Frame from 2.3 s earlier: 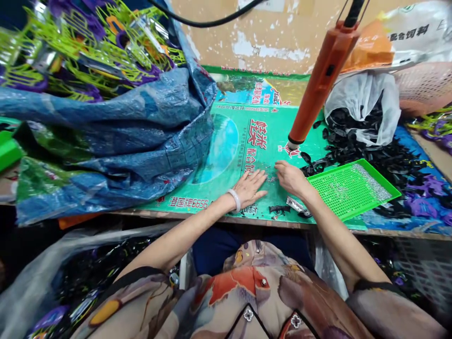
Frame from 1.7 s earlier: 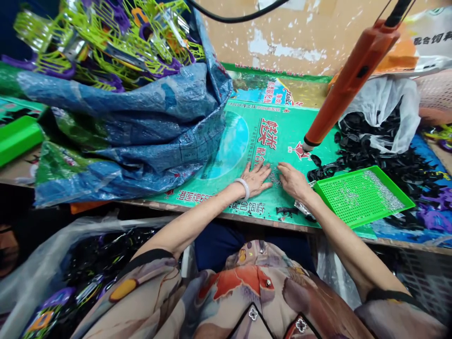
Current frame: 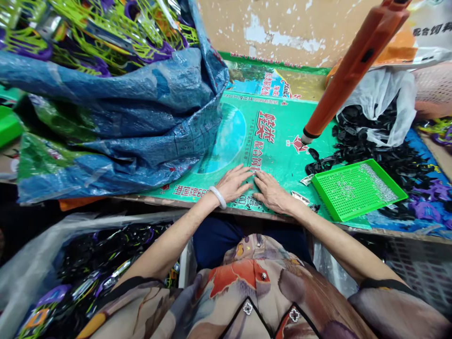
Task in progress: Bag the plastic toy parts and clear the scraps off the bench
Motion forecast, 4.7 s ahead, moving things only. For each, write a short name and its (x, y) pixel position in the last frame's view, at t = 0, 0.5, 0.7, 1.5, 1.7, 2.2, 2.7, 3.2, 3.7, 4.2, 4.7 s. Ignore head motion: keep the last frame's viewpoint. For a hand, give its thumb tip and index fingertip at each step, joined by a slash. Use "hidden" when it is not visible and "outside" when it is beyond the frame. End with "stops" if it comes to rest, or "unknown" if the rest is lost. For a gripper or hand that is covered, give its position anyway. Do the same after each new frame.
bunch of tiny silver screws: (254, 173) (267, 181) (263, 178) (267, 181) (264, 182) (261, 179) (264, 182) (265, 181) (265, 181) (264, 181) (258, 177)
left hand: (251, 185)/(255, 174) (252, 190)/(256, 181) (253, 191)/(257, 177) (259, 195)/(263, 180) (258, 198)/(264, 182) (253, 183)/(256, 181) (259, 179)/(260, 181) (256, 177)/(257, 182) (258, 179)/(260, 182) (259, 178)/(259, 180) (241, 168)/(241, 170)
right hand: (254, 194)/(251, 180) (279, 174)/(273, 169) (264, 182)/(261, 171) (277, 184)/(274, 188) (270, 184)/(266, 184) (261, 188)/(263, 179) (263, 189)/(265, 182) (266, 190)/(264, 182) (267, 188)/(264, 181) (267, 188)/(265, 181) (257, 188)/(255, 175)

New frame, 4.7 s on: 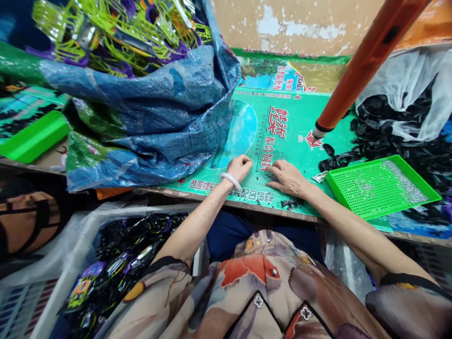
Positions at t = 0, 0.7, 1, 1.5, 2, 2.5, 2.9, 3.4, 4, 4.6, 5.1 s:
bunch of tiny silver screws: (268, 172) (268, 173) (269, 170) (304, 157) (362, 170) hidden hidden hidden hidden hidden hidden
left hand: (251, 163)/(252, 166) (251, 164)/(253, 167) (252, 163)/(254, 166) (259, 163)/(261, 167) (258, 163)/(258, 165) (255, 158)/(252, 158) (260, 164)/(256, 164) (266, 178)/(267, 179) (266, 175)/(271, 176) (262, 175)/(269, 172) (254, 176)/(259, 173)
right hand: (267, 184)/(265, 170) (264, 176)/(268, 174) (266, 169)/(270, 172) (296, 141)/(308, 154) (358, 162)/(364, 175) (353, 172)/(359, 168) (327, 170)/(327, 170) (286, 182)/(280, 183) (284, 185)/(281, 182) (270, 178)/(267, 177) (273, 183)/(268, 183)

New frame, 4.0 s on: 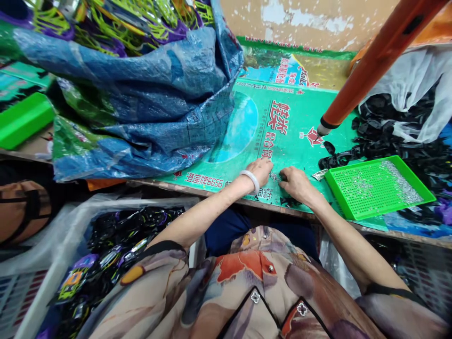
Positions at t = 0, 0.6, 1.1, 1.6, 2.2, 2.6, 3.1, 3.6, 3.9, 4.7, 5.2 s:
left hand: (265, 171)/(270, 173) (261, 170)/(269, 168) (253, 172)/(259, 169) (257, 170)/(259, 168) (273, 173)/(278, 176) (264, 177)/(270, 180) (264, 175)/(266, 176) (264, 177)/(267, 177) stops
right hand: (283, 182)/(280, 178) (270, 174)/(267, 173) (273, 179)/(267, 179) (281, 173)/(283, 168) (353, 176)/(348, 177) (280, 185)/(277, 178) (275, 178)/(268, 179) unknown

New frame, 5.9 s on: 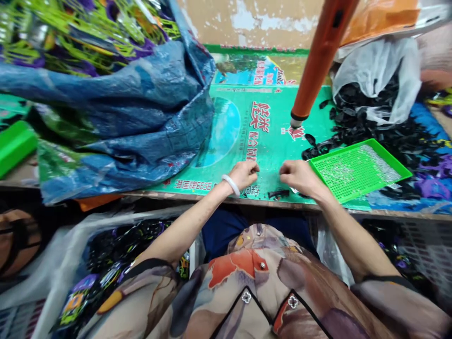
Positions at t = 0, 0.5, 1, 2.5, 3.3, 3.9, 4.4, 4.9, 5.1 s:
left hand: (252, 175)/(258, 174) (257, 177)/(264, 176) (248, 172)/(248, 166) (253, 172)/(249, 169) (325, 165)/(326, 169) (268, 141)/(269, 143) (265, 144)/(266, 148) stops
right hand: (285, 176)/(280, 178) (340, 169)/(336, 174) (262, 176)/(261, 176) (265, 172)/(263, 172) (358, 171)/(351, 172) (332, 124)/(325, 124) (339, 126)/(337, 128) (328, 130)/(326, 132) (328, 130)/(326, 131)

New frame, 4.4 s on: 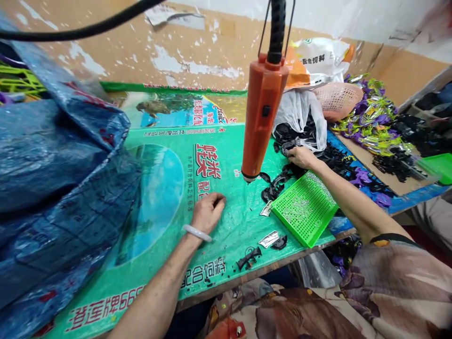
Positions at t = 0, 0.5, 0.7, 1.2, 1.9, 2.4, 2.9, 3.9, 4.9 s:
orange electric screwdriver: (261, 116) (261, 116) (261, 116) (261, 116) (261, 116) (261, 116) (261, 116) (261, 116) (261, 127)
handful of curved black plastic parts: (276, 184) (276, 184) (276, 184) (276, 184) (278, 184) (283, 175) (284, 172) (288, 165) hidden
left hand: (223, 200)/(225, 201) (226, 201)/(227, 203) (227, 202)/(228, 204) (227, 202)/(229, 204) (229, 203)/(230, 206) (229, 204)/(230, 206) (229, 204)/(230, 206) (228, 203)/(228, 206) (229, 206)/(233, 208)
right hand: (287, 160)/(286, 160) (280, 164)/(278, 165) (280, 164)/(278, 163) (290, 158)/(284, 158) (281, 181)/(277, 179) (289, 175)/(284, 168) unknown

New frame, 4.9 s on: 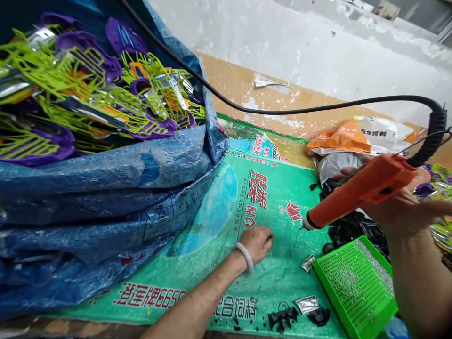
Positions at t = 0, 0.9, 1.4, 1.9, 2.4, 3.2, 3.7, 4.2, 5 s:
orange electric screwdriver: (360, 190) (326, 143) (307, 134) (298, 139) (299, 138) (304, 141) (295, 140) (304, 137) (326, 131)
left hand: (271, 240)/(273, 243) (294, 209)/(296, 208) (298, 205)/(293, 194) (298, 206)/(292, 195) (298, 206)/(292, 195) (298, 206)/(292, 195) (298, 206)/(292, 195) (298, 206)/(291, 195) (265, 172)/(274, 173)
right hand: (347, 194)/(341, 159) (316, 141)/(321, 133) (298, 133)/(305, 130) (291, 139)/(296, 133) (290, 134)/(298, 128) (297, 139)/(305, 130) (288, 137)/(295, 133) unknown

